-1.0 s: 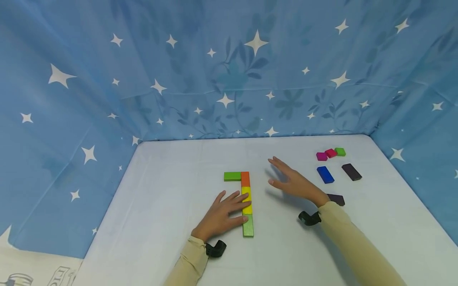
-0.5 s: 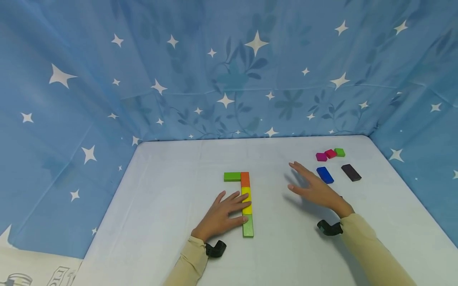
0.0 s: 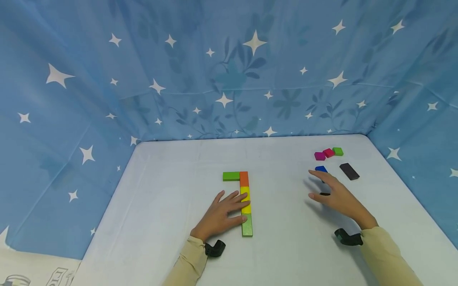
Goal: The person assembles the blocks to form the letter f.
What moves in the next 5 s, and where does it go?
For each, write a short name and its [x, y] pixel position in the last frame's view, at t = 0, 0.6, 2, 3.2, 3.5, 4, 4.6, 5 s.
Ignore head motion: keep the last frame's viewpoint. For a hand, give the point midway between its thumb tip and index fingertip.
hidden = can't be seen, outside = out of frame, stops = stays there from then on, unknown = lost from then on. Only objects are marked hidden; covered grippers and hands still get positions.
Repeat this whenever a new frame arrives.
dark brown rectangular block: [326, 195] [326, 195] [324, 191] [277, 176] [270, 177] [261, 176] [258, 176] [257, 176]
right hand: [313, 184] [335, 197] [329, 194] [283, 179] [276, 179] [266, 177] [263, 177] [262, 177]

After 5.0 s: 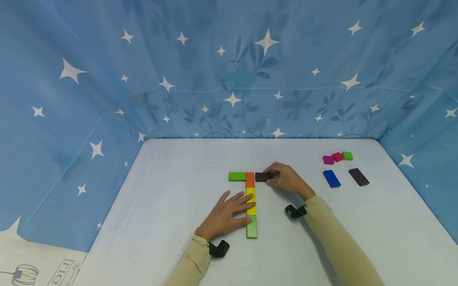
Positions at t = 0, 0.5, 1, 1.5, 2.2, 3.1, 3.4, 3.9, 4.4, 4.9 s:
right hand: [269, 179] [268, 179] [268, 179] [268, 179] [270, 175] [302, 168] [315, 167] [335, 165] [352, 168] [359, 171]

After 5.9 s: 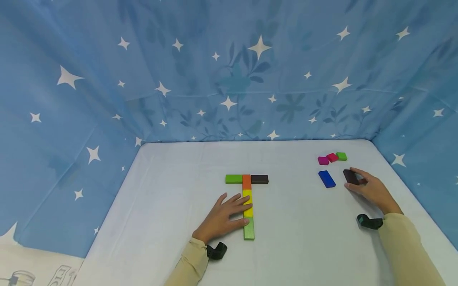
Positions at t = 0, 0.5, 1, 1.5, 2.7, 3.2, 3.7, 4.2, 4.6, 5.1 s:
dark brown rectangular block: [351, 177] [354, 176] [352, 174] [338, 165] [297, 157] [283, 157] [268, 158] [257, 162] [252, 164] [248, 165]
right hand: [355, 177] [356, 175] [356, 173] [342, 164] [298, 156] [284, 156] [268, 158] [256, 163] [250, 165] [248, 164]

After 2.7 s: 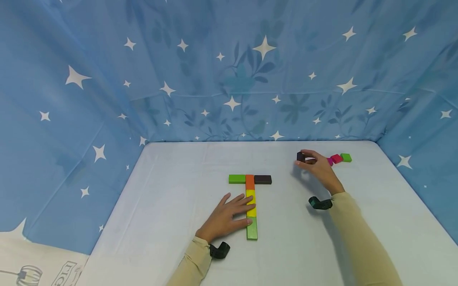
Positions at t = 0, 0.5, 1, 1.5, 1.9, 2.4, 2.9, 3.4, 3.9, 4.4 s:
dark brown rectangular block: [301, 157] [287, 158] [272, 159] [260, 163] [255, 164] [252, 165] stops
right hand: [302, 157] [287, 157] [272, 158] [260, 163] [254, 165] [251, 164] stops

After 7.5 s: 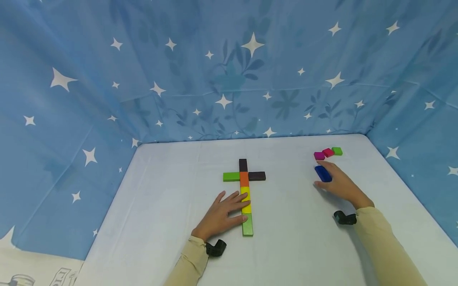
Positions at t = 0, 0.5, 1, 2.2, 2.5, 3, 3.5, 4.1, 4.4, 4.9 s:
blue rectangular block: [323, 173] [324, 175] [325, 176] [303, 166] [295, 164] [280, 160] [269, 153] [260, 150] [256, 151] [249, 152]
right hand: [320, 173] [324, 176] [330, 178] [308, 167] [300, 164] [285, 160] [274, 153] [263, 151] [258, 151] [252, 152]

